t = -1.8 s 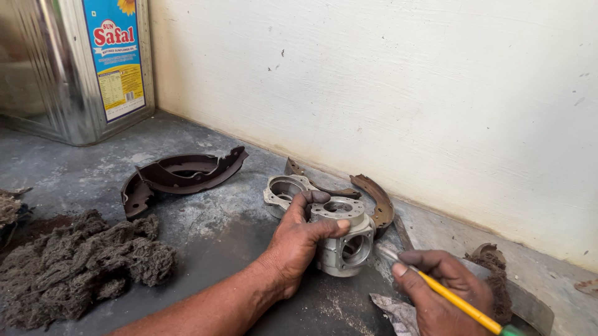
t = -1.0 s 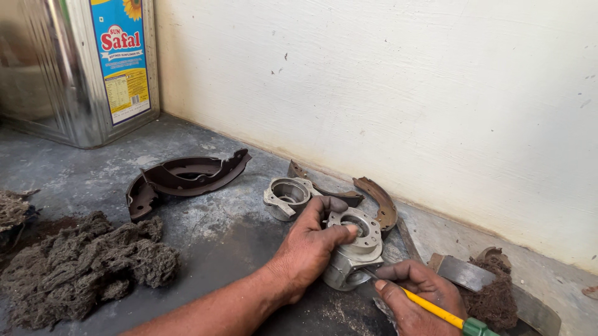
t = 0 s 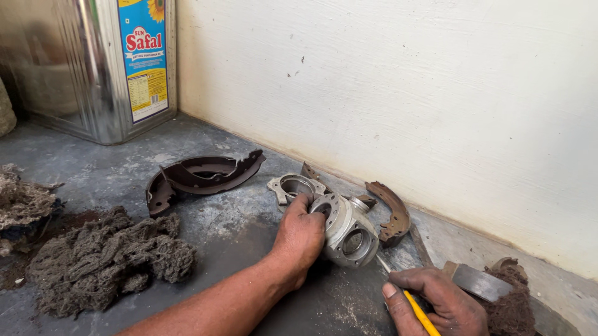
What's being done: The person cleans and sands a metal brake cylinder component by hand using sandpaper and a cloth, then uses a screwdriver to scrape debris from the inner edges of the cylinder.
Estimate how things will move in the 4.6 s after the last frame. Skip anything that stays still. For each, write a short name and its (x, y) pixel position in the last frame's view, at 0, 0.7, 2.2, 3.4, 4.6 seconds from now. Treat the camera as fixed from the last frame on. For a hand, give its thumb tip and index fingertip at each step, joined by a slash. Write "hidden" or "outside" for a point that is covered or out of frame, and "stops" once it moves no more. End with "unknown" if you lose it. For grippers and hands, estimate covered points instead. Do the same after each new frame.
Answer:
silver metal cylinder housing: (346, 231) (349, 230) (349, 233) (353, 231) (366, 247)
yellow and green screwdriver: (420, 314) (407, 308) (438, 309) (427, 306) (414, 313)
left hand: (319, 219)/(321, 199) (327, 221)/(328, 203) (321, 227)/(326, 203) (324, 228)/(329, 204) (343, 249)/(351, 210)
right hand: (392, 281)/(395, 277) (371, 272)/(373, 269) (384, 276)/(388, 277) (368, 263)/(369, 267) (371, 280)/(380, 284)

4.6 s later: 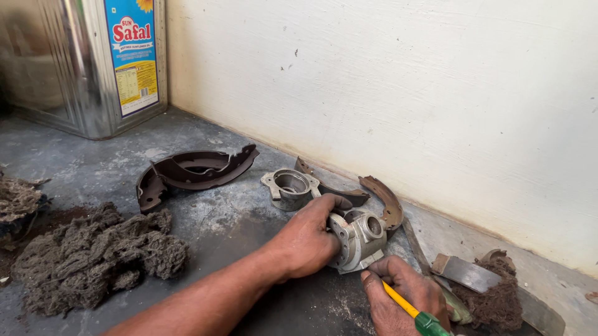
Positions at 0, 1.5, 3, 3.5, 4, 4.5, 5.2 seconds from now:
silver metal cylinder housing: (359, 240) (346, 229) (351, 235) (354, 235) (344, 234) stops
yellow and green screwdriver: (406, 304) (416, 301) (435, 294) (437, 289) (494, 296) (367, 329) (331, 327)
stained white cloth: hidden hidden hidden hidden (448, 325) (448, 325) (425, 318)
left hand: (336, 242)/(343, 204) (341, 210)/(326, 202) (355, 226)/(346, 211) (356, 226)/(344, 209) (341, 215)/(342, 209) (333, 205)/(337, 203) (335, 206)/(337, 203)
right hand: (363, 273)/(372, 276) (382, 277)/(389, 261) (370, 260)/(376, 270) (376, 258)/(381, 279) (444, 264)/(444, 264) (353, 331)/(345, 319) (411, 298)/(413, 301)

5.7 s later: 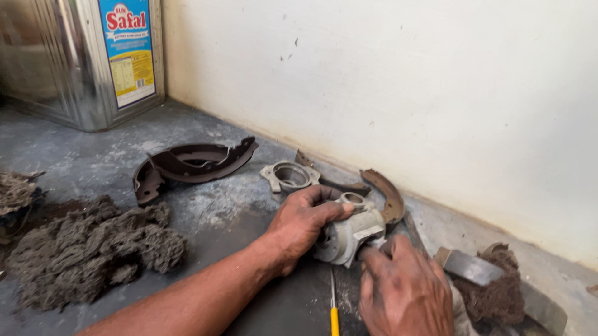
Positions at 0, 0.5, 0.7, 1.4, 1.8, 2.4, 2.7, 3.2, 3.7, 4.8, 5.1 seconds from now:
silver metal cylinder housing: (351, 230) (350, 226) (349, 225) (365, 228) (387, 226) (383, 213) (371, 221) (383, 224) (389, 234) (368, 231) (367, 228)
stained white cloth: (453, 303) (362, 293) (366, 285) (390, 278) (423, 277) (431, 286) (423, 293) (464, 301) (459, 308) (383, 281) (398, 283)
left hand: (349, 206)/(348, 203) (340, 188)/(344, 199) (338, 187)/(343, 197) (379, 221)/(342, 188) (401, 260)/(360, 188) (374, 214)/(357, 188) (365, 195)/(359, 206) (387, 270)/(367, 195) (375, 290)/(369, 189) (359, 205)/(362, 199) (354, 198)/(366, 199)
right hand: (367, 271)/(365, 256) (362, 274)/(351, 255) (380, 272)/(361, 251) (383, 246)/(377, 254) (423, 244)/(403, 236) (389, 257)/(383, 247) (356, 268)/(365, 263) (443, 251)/(400, 236) (409, 255)/(402, 232) (394, 276)/(385, 264) (436, 271)/(425, 261)

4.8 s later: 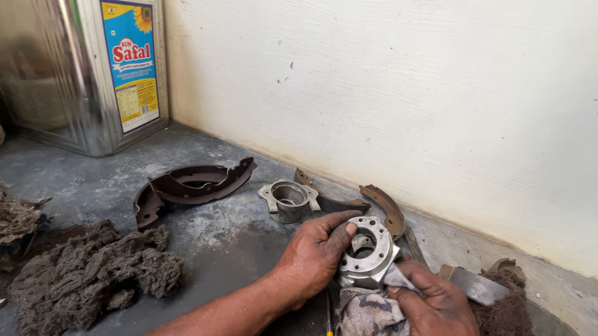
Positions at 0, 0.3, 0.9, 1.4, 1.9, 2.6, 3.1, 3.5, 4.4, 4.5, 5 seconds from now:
silver metal cylinder housing: (366, 252) (365, 248) (375, 276) (371, 268) (373, 275) (377, 277) (378, 278) (370, 279) (373, 285) (375, 285) (378, 275)
flanged metal end cap: (289, 201) (289, 201) (289, 201) (290, 197) (396, 225) (400, 231) (397, 233) (394, 233) (391, 236) (388, 237) (388, 232)
stained white cloth: (372, 308) (390, 309) (475, 296) stops
left hand: (355, 226)/(360, 219) (350, 219)/(363, 219) (348, 231)/(334, 220) (299, 213)/(273, 185) (396, 248)/(370, 190) (404, 269)/(363, 195) (396, 267)/(354, 190) (364, 246)/(346, 188) (359, 260)/(337, 192) (359, 261)/(332, 194) (357, 266)/(328, 192)
right hand: (397, 296)/(388, 284) (440, 291)/(429, 280) (414, 267)/(428, 245) (373, 291)/(401, 238) (376, 285)/(401, 233) (377, 294)/(403, 254) (379, 293)/(405, 244) (400, 269)/(410, 251) (399, 287)/(407, 242) (407, 284)/(407, 244) (402, 283)/(410, 246)

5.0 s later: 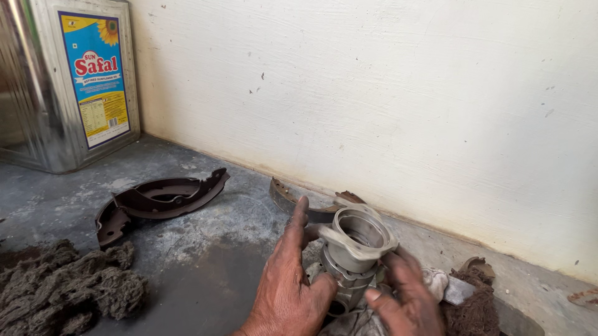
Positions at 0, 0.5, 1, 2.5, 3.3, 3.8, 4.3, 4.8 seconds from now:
silver metal cylinder housing: (348, 285) (340, 290) (349, 270) (302, 244) (331, 270) (324, 265) (324, 255) (330, 264)
flanged metal end cap: (359, 241) (360, 247) (423, 258) (383, 264) stops
stained white cloth: (425, 294) (425, 294) (425, 294) (425, 294) (351, 274) (343, 272) (334, 276) (342, 321)
left hand: (326, 277)/(298, 203) (339, 277)/(306, 206) (371, 311)/(325, 216) (288, 203)/(293, 213) (332, 224)/(329, 223) (329, 223)/(327, 224) (332, 226)/(326, 222) (340, 234)/(333, 225)
right hand: (375, 291)/(383, 253) (359, 280)/(378, 239) (422, 267)/(443, 263) (391, 293)/(399, 276) (368, 265)/(375, 265) (338, 292)/(361, 251) (344, 310)/(353, 256) (355, 308)/(338, 286)

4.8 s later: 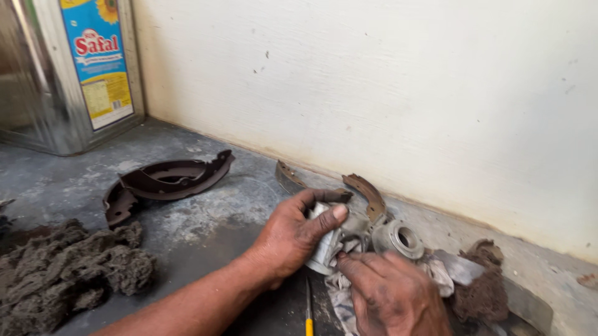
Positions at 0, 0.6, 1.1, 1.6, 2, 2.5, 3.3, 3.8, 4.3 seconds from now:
silver metal cylinder housing: (335, 240) (331, 240) (304, 213) (322, 226) (326, 223) (326, 225) (320, 226) (328, 221) (333, 229)
flanged metal end cap: (398, 241) (398, 241) (398, 241) (391, 241) (440, 230) (429, 230) (340, 209) (403, 213) (363, 216)
stained white cloth: (348, 289) (347, 287) (428, 282) (397, 285) stops
left hand: (346, 210)/(338, 202) (352, 217)/(334, 206) (281, 169)/(298, 182) (304, 185)/(315, 206) (311, 189)/(319, 206) (308, 190)/(316, 211) (302, 186)/(317, 201) (324, 220)/(312, 171) (340, 242)/(323, 174)
right hand: (359, 283)/(342, 261) (365, 271)/(356, 250) (451, 300)/(456, 299) (379, 258)/(411, 219) (484, 234)/(433, 207) (467, 233)/(417, 218) (357, 236)/(386, 193) (424, 239)/(425, 206) (382, 251)/(403, 190)

